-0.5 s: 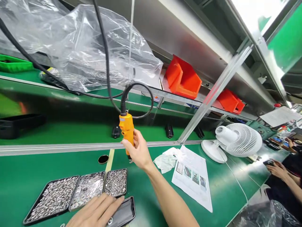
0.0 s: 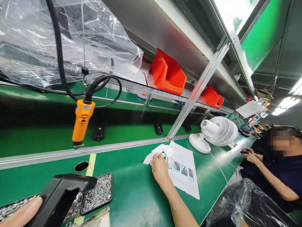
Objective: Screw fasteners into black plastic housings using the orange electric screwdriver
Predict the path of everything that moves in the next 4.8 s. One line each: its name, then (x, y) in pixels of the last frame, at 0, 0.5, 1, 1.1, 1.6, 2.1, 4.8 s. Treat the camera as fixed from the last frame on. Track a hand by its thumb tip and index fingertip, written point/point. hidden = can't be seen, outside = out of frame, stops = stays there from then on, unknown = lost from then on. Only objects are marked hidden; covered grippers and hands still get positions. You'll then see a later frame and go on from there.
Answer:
black plastic housing: hidden (54, 206) (54, 205) (54, 206) (50, 206) (48, 209) hidden
white wiping cloth: (156, 155) (104, 173) (49, 204) (47, 204) (39, 213) (31, 225) (142, 164)
right hand: (153, 160)/(154, 159) (113, 171)/(111, 168) (71, 194)/(56, 190) (66, 199)/(50, 203) (58, 207)/(37, 217) (52, 213)/(30, 226) unknown

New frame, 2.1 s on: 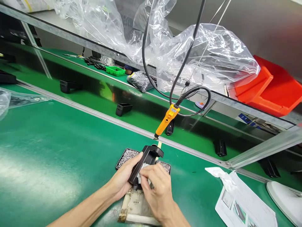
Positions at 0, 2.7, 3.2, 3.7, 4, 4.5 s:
black plastic housing: (143, 166) hidden hidden (129, 147) (131, 147) (132, 149)
white wiping cloth: (144, 172) (195, 176) stops

